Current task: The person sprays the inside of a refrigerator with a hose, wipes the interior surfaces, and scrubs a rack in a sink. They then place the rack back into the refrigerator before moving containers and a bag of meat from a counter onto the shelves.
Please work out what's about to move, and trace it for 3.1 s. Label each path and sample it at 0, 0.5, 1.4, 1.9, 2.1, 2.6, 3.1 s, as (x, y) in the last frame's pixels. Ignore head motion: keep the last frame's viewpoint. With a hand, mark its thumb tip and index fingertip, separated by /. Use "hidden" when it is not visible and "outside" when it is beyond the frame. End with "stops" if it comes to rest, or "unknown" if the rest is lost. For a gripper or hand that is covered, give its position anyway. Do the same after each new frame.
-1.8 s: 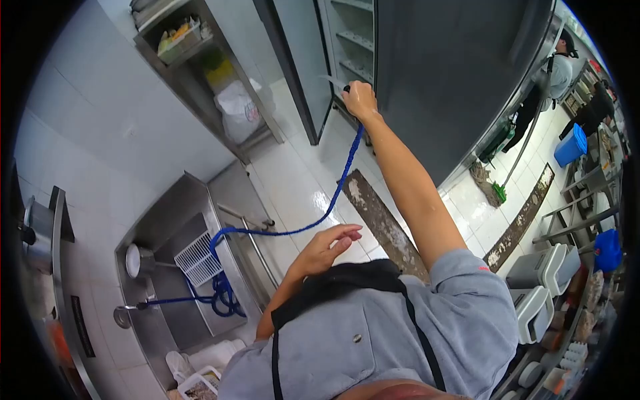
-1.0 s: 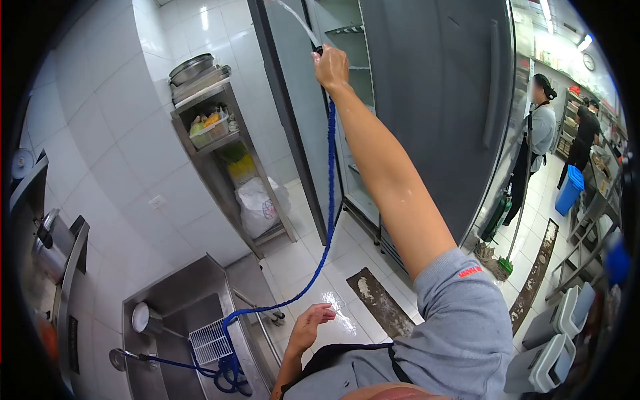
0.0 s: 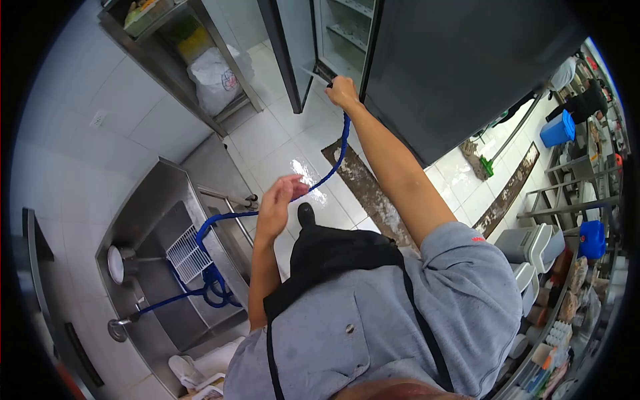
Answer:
blue hose with black nozzle: (322, 182) (298, 158) (283, 73) (260, 60) (264, 53) (268, 14) outside
dark-framed glass refrigerator door: (292, 42) (292, 42) outside outside outside outside outside
left hand: (287, 182)/(301, 179) (260, 54)/(257, 56) (255, 7)/(236, 3) (242, 8)/(226, 4) (244, 8)/(228, 3) (263, 96)/(262, 79) (245, 60)/(244, 67)
right hand: (326, 91)/(334, 86) (323, 87)/(331, 86) (330, 18)/(337, 20) (272, 15)/(279, 17) (292, 4)/(299, 7) outside unknown

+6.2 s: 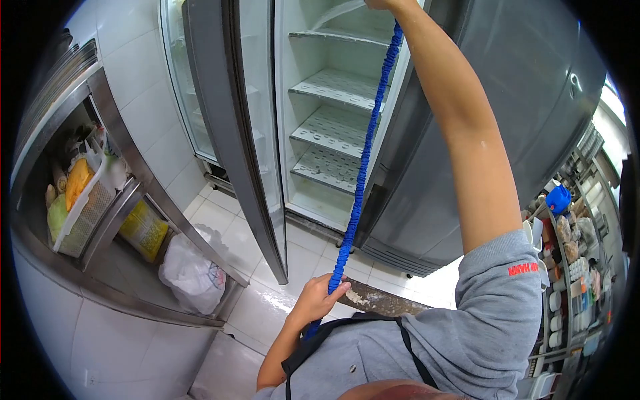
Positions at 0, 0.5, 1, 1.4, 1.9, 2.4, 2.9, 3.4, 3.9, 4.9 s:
blue hose with black nozzle: (356, 215) (355, 214) (355, 212) (336, 208) (330, 212) (339, 230) (362, 246) (353, 235) (339, 235) (328, 242)

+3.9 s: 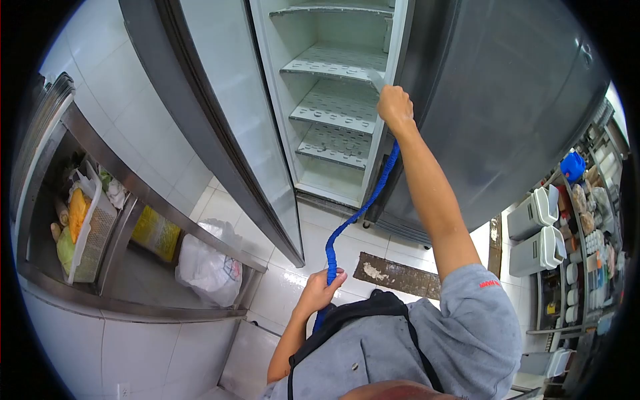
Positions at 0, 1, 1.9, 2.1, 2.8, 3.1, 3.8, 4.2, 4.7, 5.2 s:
blue hose with black nozzle: (346, 224) (335, 233) (345, 244) (344, 250) (338, 261) (337, 255) (320, 262) (315, 266) (322, 254) (321, 262)
left hand: (344, 275)/(340, 274) (334, 278)/(331, 277) (345, 278)/(343, 277) (345, 280)/(342, 280) (340, 286)/(337, 285) (340, 286)/(337, 287) (322, 289)/(320, 291) (319, 288)/(317, 292) (327, 284)/(324, 288) (324, 286)/(321, 289)
right hand: (388, 102)/(387, 99) (366, 102)/(365, 99) (370, 127)/(372, 123) (375, 148)/(378, 145) (359, 163)/(360, 161) (363, 166)/(365, 165) (352, 168)/(353, 166) (338, 188)/(343, 184) (353, 193)/(355, 191) (349, 201)/(354, 200)

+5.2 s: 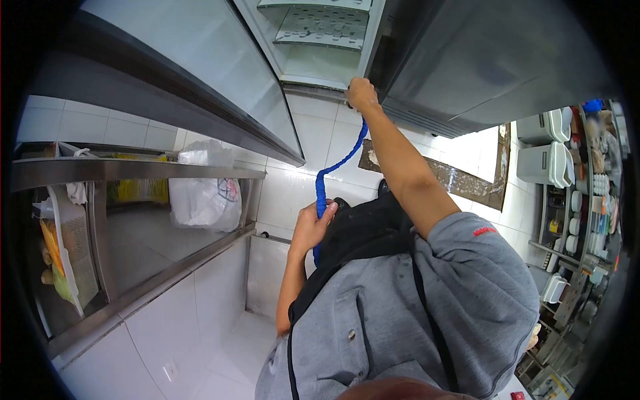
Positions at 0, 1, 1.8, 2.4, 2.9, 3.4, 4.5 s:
blue hose with black nozzle: (325, 171) (344, 131) (326, 128) (315, 122) (312, 123) (313, 115) (308, 104)
left hand: (334, 205)/(331, 207) (330, 106)/(324, 106) (316, 89)/(319, 94) (300, 104)/(302, 110) (297, 108)/(299, 114) (298, 101)/(301, 106) (291, 85)/(294, 90)
right hand: (350, 91)/(355, 88) (334, 74)/(333, 80) (330, 80)/(333, 83) (315, 76)/(312, 72) (315, 70)/(313, 65) (330, 68)/(330, 66) (340, 60)/(343, 59)

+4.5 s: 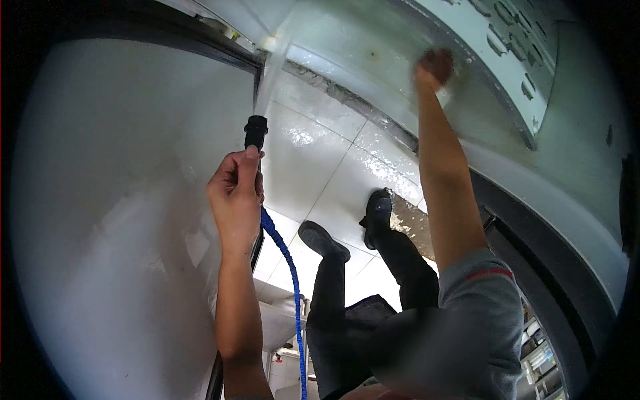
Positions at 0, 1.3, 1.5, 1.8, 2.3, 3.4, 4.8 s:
blue hose with black nozzle: (294, 275) (296, 278) (305, 280) (304, 292) (315, 284) (298, 286) (314, 345)
left hand: (253, 148)/(263, 160) (250, 159)/(258, 169) (254, 161)/(261, 172) (250, 160)/(256, 170) (255, 171)/(262, 185) (251, 190)/(258, 198) outside
right hand: (419, 49)/(424, 47) (420, 55)/(423, 51) (354, 33)/(354, 23) (379, 66)/(380, 55) (340, 56)/(338, 43) (385, 33)/(389, 23) outside

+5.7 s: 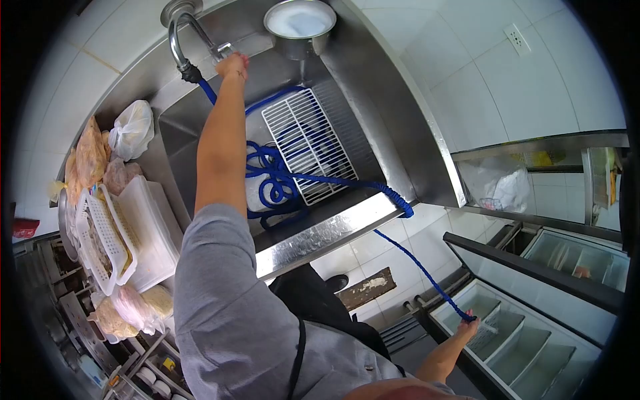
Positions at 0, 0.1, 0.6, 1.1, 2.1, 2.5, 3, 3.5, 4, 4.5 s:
blue hose with black nozzle: (395, 243) (399, 242) (402, 246) (380, 257) (402, 241) (428, 300) (413, 321) (407, 258) (224, 211) (273, 187)
left hand: (238, 52)/(238, 53) (236, 50)/(236, 50) (232, 44)/(232, 45) (237, 53)/(236, 55) (401, 257)/(406, 249) (401, 281)/(426, 263) (378, 288)/(377, 276) (341, 324)/(327, 297) (197, 136)/(181, 129) (275, 141)/(261, 125)
right hand: (481, 317)/(475, 315) (480, 318)/(475, 316) (476, 319)/(470, 317) (473, 317)/(466, 316) (470, 322)/(462, 320) (484, 364)/(480, 360) (489, 385)/(486, 379) (452, 294)/(444, 301) (305, 168)/(310, 174) (387, 279)/(390, 270)

